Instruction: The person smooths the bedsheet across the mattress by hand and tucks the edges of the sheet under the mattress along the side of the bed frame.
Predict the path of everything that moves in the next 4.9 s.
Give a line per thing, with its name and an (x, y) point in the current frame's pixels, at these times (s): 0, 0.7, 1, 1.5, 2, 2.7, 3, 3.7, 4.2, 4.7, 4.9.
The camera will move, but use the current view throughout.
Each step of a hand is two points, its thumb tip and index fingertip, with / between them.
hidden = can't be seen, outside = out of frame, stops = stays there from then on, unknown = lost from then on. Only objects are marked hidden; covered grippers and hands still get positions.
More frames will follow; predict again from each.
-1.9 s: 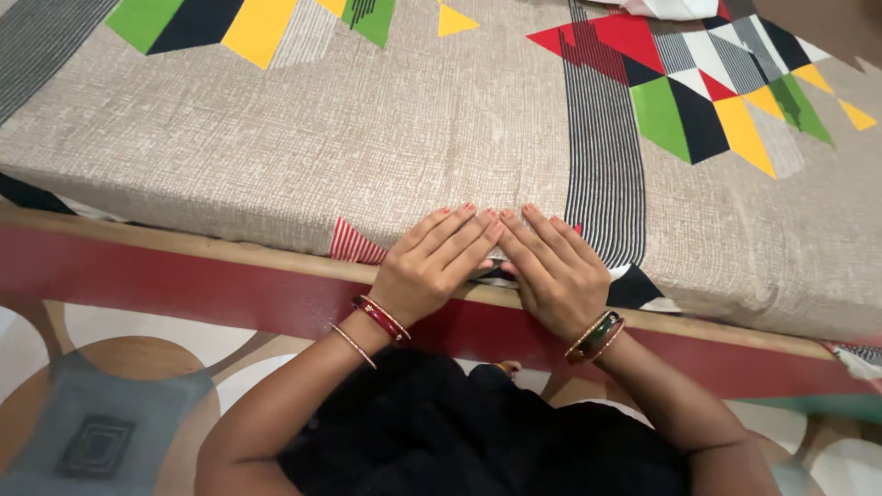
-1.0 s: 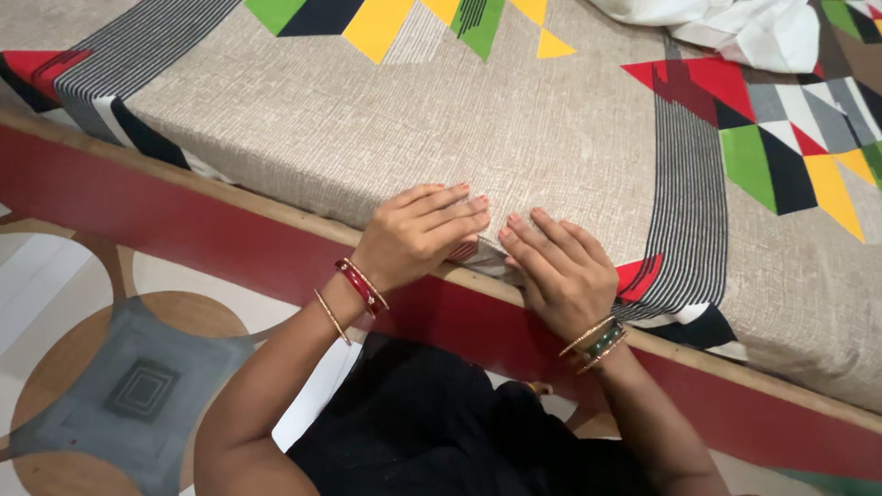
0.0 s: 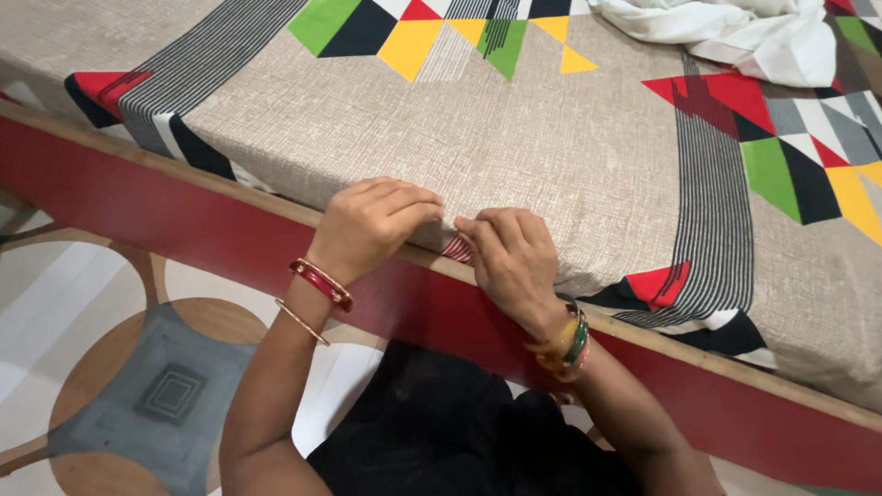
beige bedsheet with colorful geometric print: (579, 138) (588, 143) (588, 145) (601, 152) (607, 149) (618, 151) (626, 152) (655, 159) (664, 161) (671, 160) (674, 161)
left hand: (428, 217)/(435, 209) (485, 250)/(497, 218) (536, 263)/(548, 223) (554, 269)/(567, 235) (586, 276)/(601, 251) (615, 285)/(640, 266) (638, 301)/(665, 283) (707, 364)/(730, 359) (741, 342)/(763, 332) (763, 342)/(783, 325) (760, 340)/(776, 337)
right hand: (458, 230)/(463, 221) (510, 260)/(523, 237) (546, 266)/(553, 229) (563, 278)/(575, 244) (603, 280)/(611, 244) (671, 309)/(676, 272) (684, 332)/(688, 296) (776, 360)/(783, 334) (826, 360)/(821, 345) (870, 369)/(876, 351) (873, 368)/outside

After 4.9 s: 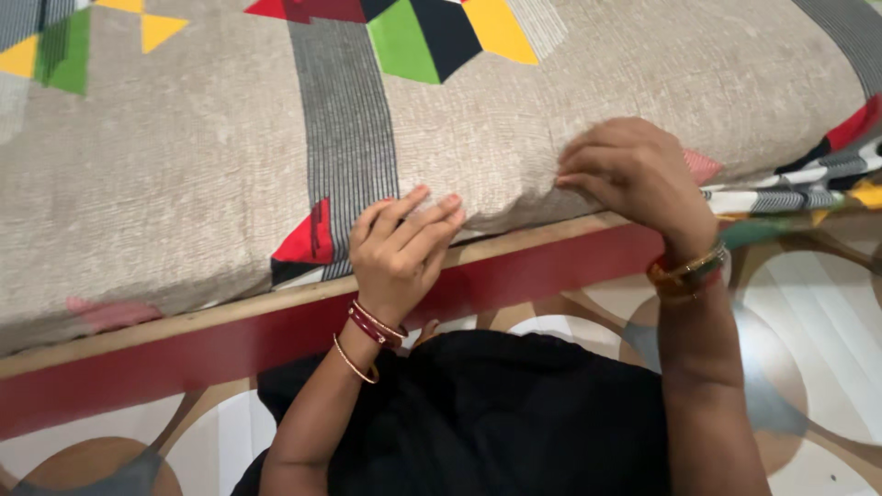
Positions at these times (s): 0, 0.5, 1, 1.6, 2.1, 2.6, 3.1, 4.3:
beige bedsheet with colorful geometric print: (200, 127) (192, 126) (211, 118) (187, 129) (164, 142) (151, 149) (193, 121) (196, 118)
left hand: (446, 226)/(455, 216) (320, 127)/(302, 74) (259, 113)/(252, 71) (306, 207)/(317, 152) (310, 267)/(311, 219) (204, 267)/(198, 243) (159, 174)/(126, 121) (228, 137)/(193, 90)
right hand: (558, 187)/(568, 177) (439, 113)/(426, 67) (362, 82)/(350, 36) (362, 163)/(327, 130) (373, 239)/(327, 210) (403, 264)/(362, 249) (313, 123)/(295, 78) (259, 161)/(251, 92)

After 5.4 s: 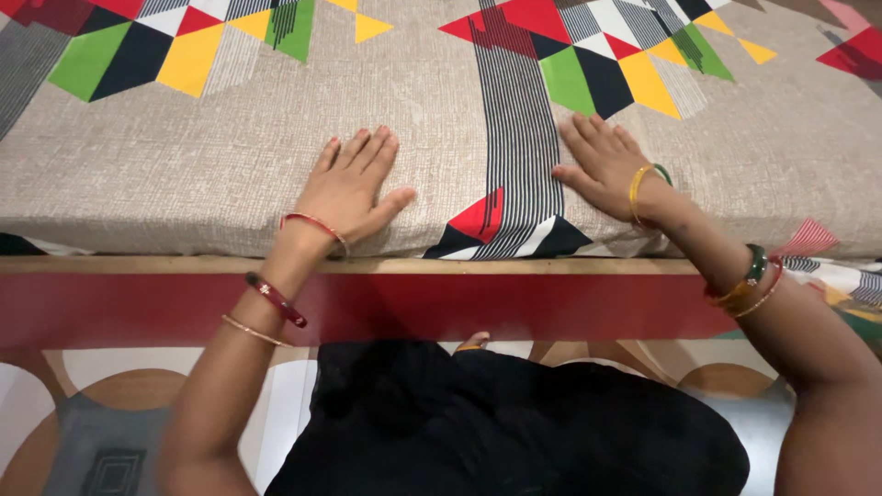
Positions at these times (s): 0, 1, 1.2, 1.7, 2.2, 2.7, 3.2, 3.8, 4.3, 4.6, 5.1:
beige bedsheet with colorful geometric print: (393, 107) (399, 106) (399, 108) (399, 107) (396, 108) (395, 110) (388, 101) (389, 93) (380, 101) (374, 105) (373, 99)
left hand: (414, 193)/(395, 137) (423, 151)/(415, 111) (418, 162)/(409, 121) (529, 189)/(501, 132) (445, 219)/(431, 169) (394, 226)/(395, 184) (390, 222)/(394, 183) (411, 231)/(415, 185) (292, 225)/(292, 184) (366, 189)/(358, 135) (265, 216)/(238, 162)
right hand: (558, 170)/(564, 122) (429, 173)/(429, 118) (493, 156)/(500, 108) (585, 158)/(606, 112) (593, 174)/(613, 124) (588, 178)/(605, 130) (414, 259)/(422, 186) (446, 253)/(464, 192) (443, 256)/(463, 186) (359, 266)/(371, 157) (462, 270)/(478, 172)

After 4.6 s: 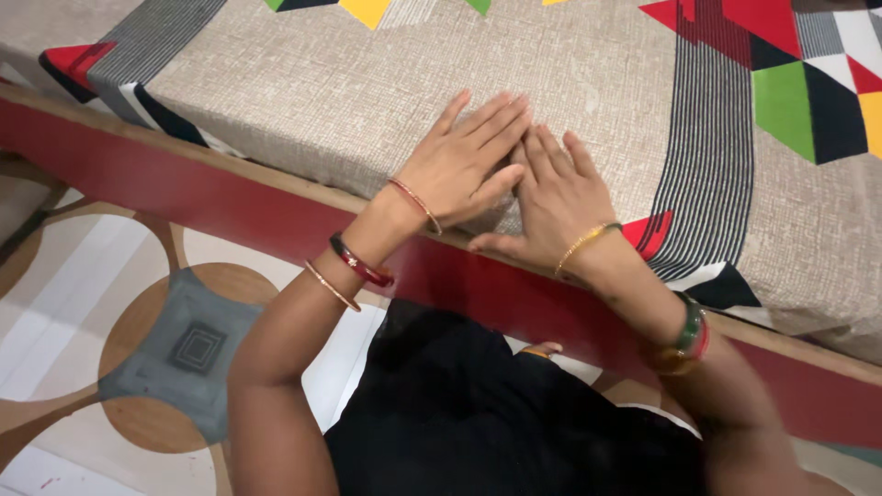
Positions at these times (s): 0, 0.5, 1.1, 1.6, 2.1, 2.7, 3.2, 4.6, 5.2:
beige bedsheet with colorful geometric print: (554, 85) (557, 78) (574, 82) (583, 84) (586, 81) (561, 93) (575, 91) (561, 77) (549, 79)
left hand: (512, 173)/(522, 113) (404, 171)/(394, 109) (559, 266)/(566, 176) (645, 319)/(649, 206) (638, 301)/(661, 243) (618, 337)/(642, 294) (615, 317)/(642, 278) (480, 253)/(492, 232) (417, 224)/(416, 207)
right hand: (477, 249)/(527, 140) (584, 289)/(642, 191) (620, 289)/(678, 206) (646, 303)/(717, 226) (728, 301)/(754, 266) (644, 341)/(675, 314) (629, 327)/(655, 294) (506, 316)/(501, 250) (440, 286)/(435, 216)

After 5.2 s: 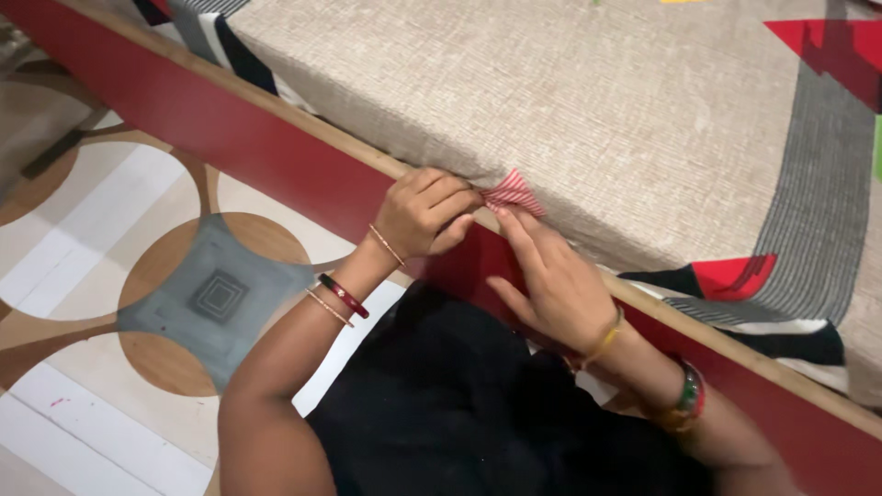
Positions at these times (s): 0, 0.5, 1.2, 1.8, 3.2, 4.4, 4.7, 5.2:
beige bedsheet with colorful geometric print: (661, 85) (659, 87) (672, 82) (669, 77) (693, 99) (697, 97) (684, 97) (699, 99)
left hand: (476, 214)/(479, 196) (444, 195)/(438, 170) (387, 159)/(387, 146) (516, 247)/(503, 218) (690, 374)/(707, 327) (768, 434)/(826, 388) (762, 430)/(824, 392) (771, 424)/(828, 393)
right hand: (494, 284)/(505, 211) (452, 253)/(460, 180) (390, 226)/(396, 150) (511, 291)/(526, 233) (700, 380)/(736, 387) (866, 425)/outside outside outside

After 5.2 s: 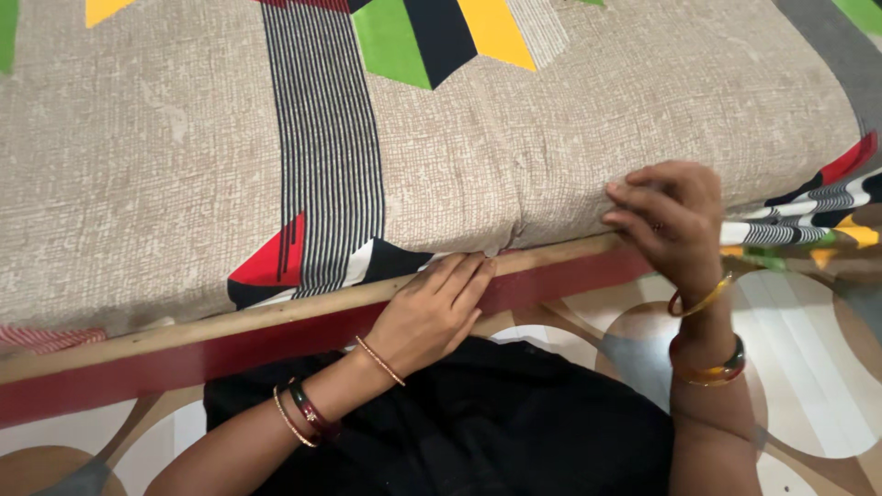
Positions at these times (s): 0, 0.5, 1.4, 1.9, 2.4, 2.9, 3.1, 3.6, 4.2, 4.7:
beige bedsheet with colorful geometric print: (154, 117) (159, 113) (159, 120) (152, 121) (152, 123) (162, 105) (153, 99) (157, 102) (116, 125) (121, 124)
left hand: (478, 311)/(486, 260) (478, 318)/(487, 262) (475, 325)/(486, 264) (509, 341)/(520, 274) (521, 327)/(533, 255) (325, 185)/(286, 96) (246, 123)/(218, 53) (296, 144)/(285, 80) (293, 267)/(285, 212) (311, 311)/(308, 281)
right hand: (604, 214)/(614, 196) (612, 191)/(624, 185) (638, 185)/(651, 187) (612, 234)/(625, 225) (570, 261)/(596, 234) (552, 220)/(560, 224) (463, 146)/(447, 107) (347, 159)/(324, 91) (356, 263)/(298, 222) (370, 347)/(329, 285)

